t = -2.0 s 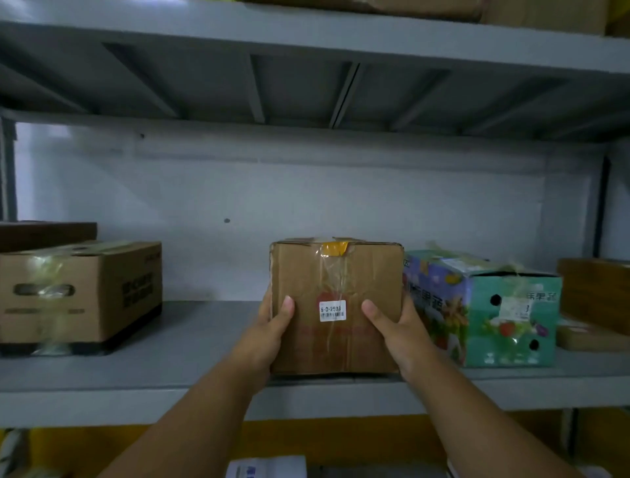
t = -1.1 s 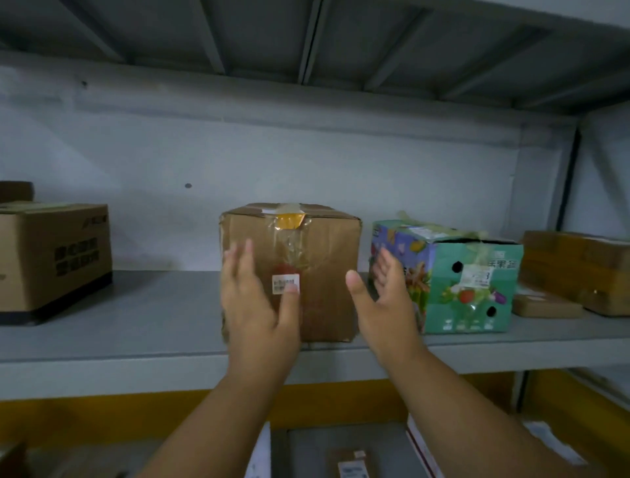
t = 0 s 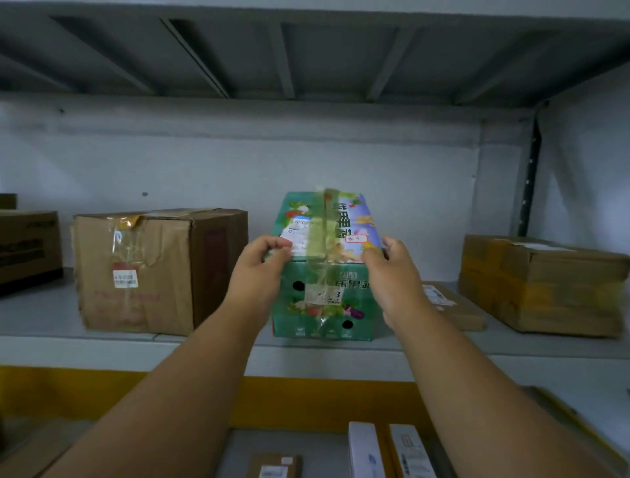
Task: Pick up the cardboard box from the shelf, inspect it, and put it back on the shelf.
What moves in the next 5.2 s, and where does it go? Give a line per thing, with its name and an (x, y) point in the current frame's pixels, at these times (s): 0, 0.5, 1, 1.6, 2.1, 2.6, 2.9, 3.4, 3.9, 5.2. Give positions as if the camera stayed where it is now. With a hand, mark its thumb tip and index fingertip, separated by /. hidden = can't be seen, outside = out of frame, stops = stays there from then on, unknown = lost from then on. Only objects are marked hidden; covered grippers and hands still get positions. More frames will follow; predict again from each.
green and purple produce box: (326, 266) (312, 238) (320, 238) (292, 229) (255, 220) (242, 190) (252, 243) (230, 199) (285, 279) (319, 281)
left hand: (289, 251)/(292, 245) (261, 297)/(249, 253) (254, 351)/(209, 249) (218, 307)/(196, 262) (225, 334)/(227, 275) (160, 256)/(184, 247) (125, 274)/(151, 227) (12, 213)/(113, 185) (67, 115)/(200, 193) (283, 306)/(281, 268)
right hand: (367, 250)/(367, 244) (339, 302)/(364, 285) (330, 303)/(373, 280) (309, 312)/(353, 269) (243, 285)/(289, 217) (329, 152)/(320, 167) (364, 185)/(334, 178) (371, 132)/(314, 179) (387, 161)/(355, 210) (335, 283)/(352, 270)

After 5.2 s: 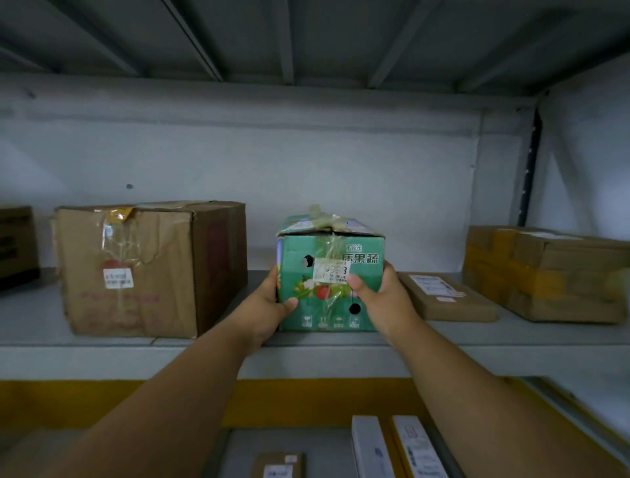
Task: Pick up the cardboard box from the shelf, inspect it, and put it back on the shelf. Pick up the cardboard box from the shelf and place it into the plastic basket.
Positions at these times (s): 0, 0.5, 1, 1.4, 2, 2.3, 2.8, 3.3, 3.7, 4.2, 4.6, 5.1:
flat brown box with shipping label and red stickers: (446, 297) (446, 297) (451, 293) (459, 264) (516, 253) (597, 364) outside outside outside outside outside outside
left hand: (293, 303)/(287, 262) (406, 340)/(384, 285) (442, 295)/(434, 282) (432, 290)/(439, 280) (465, 302)/(450, 273) (514, 406)/(516, 372) outside outside outside outside outside outside
right hand: (348, 276)/(363, 263) (416, 319)/(427, 307) (477, 286)/(484, 282) (486, 277)/(483, 266) (576, 341)/(597, 314) outside unknown

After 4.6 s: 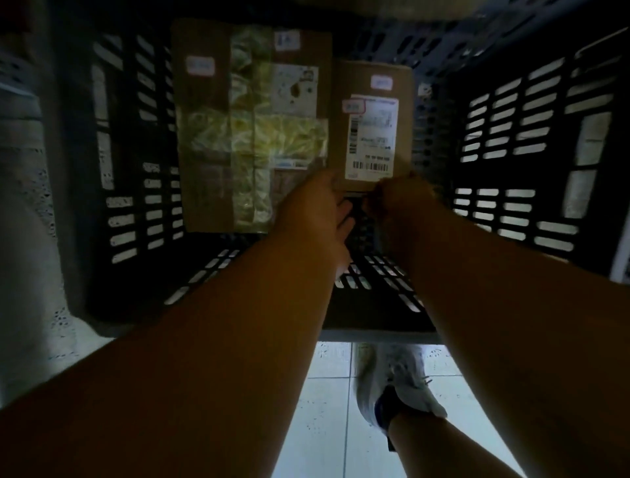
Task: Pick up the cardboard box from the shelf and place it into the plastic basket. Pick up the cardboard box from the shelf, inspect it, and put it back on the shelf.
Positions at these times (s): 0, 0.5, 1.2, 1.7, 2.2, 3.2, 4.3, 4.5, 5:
left hand: (341, 167)/(353, 176) (330, 144)/(359, 147) unknown
right hand: (378, 188)/(388, 176) (374, 147)/(377, 149) unknown

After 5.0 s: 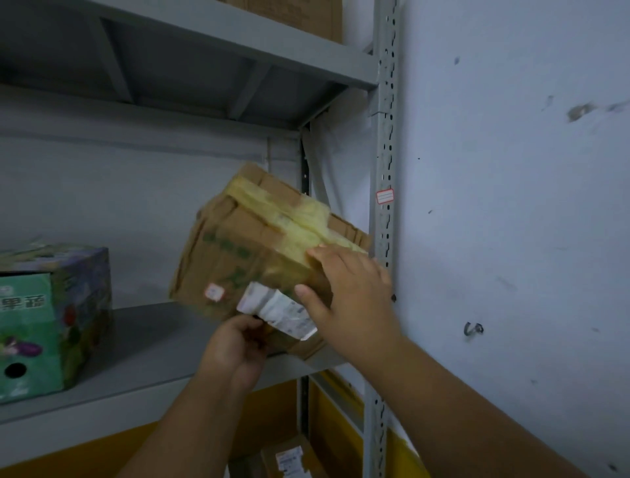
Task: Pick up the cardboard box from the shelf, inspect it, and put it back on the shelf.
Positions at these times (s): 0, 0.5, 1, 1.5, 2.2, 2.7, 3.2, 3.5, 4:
brown box with green print and yellow tape: (276, 258) (285, 266) (285, 265) (292, 282) (297, 286) (291, 292) stops
small brown box with orange tape and torn label: (292, 460) (292, 460) (292, 460) (292, 460) (292, 460) (292, 460) (292, 460) (292, 460) (287, 474)
left hand: (262, 327)/(265, 312) (209, 255)/(241, 252) (215, 179)/(244, 208) (257, 282)/(249, 260) (274, 300)/(266, 275) (251, 362)/(252, 339) outside outside outside
right hand: (297, 285)/(309, 249) (326, 232)/(323, 224) (344, 193)/(330, 212) (311, 274)/(319, 267) (318, 279)/(349, 269) (269, 354)/(283, 340) outside outside outside/(316, 472)

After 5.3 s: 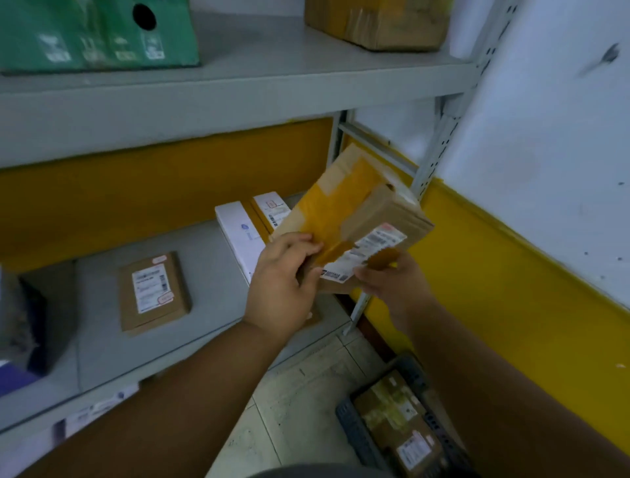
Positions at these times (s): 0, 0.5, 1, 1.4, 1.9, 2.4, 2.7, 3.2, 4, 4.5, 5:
small brown box with orange tape and torn label: (350, 223) (298, 221) (251, 222) (260, 239) (281, 280) (293, 291) (308, 256) (339, 199) (344, 207) stops
white carton with red handle and orange tape: (251, 229) (251, 229) (251, 229) (251, 229) (251, 229) (251, 229) (251, 229) (251, 229) (251, 229) (251, 229) (267, 239)
left hand: (319, 266)/(318, 245) (254, 269)/(255, 257) (249, 284)/(248, 267) (236, 267)/(246, 265) (232, 254)/(246, 252) (256, 230)/(269, 237) (264, 213)/(277, 225) (339, 236)/(340, 228) (319, 205)/(317, 203) (309, 202)/(309, 198) (258, 248)/(245, 252)
right hand: (353, 273)/(364, 255) (314, 269)/(328, 255) (279, 267)/(281, 253) (286, 244)/(288, 252) (322, 238)/(317, 254) (327, 235)/(333, 254) (337, 237)/(334, 230) (350, 216)/(376, 214) (348, 210)/(369, 220) (341, 214)/(343, 223) (295, 234)/(294, 239)

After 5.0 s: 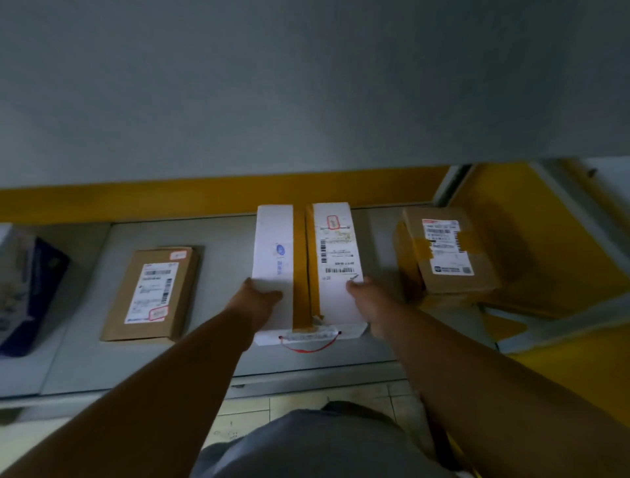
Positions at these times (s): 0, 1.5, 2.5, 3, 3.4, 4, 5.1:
white carton with red handle and orange tape: (307, 273) outside outside outside outside outside (323, 274)
right hand: (347, 283)/(346, 286) outside unknown

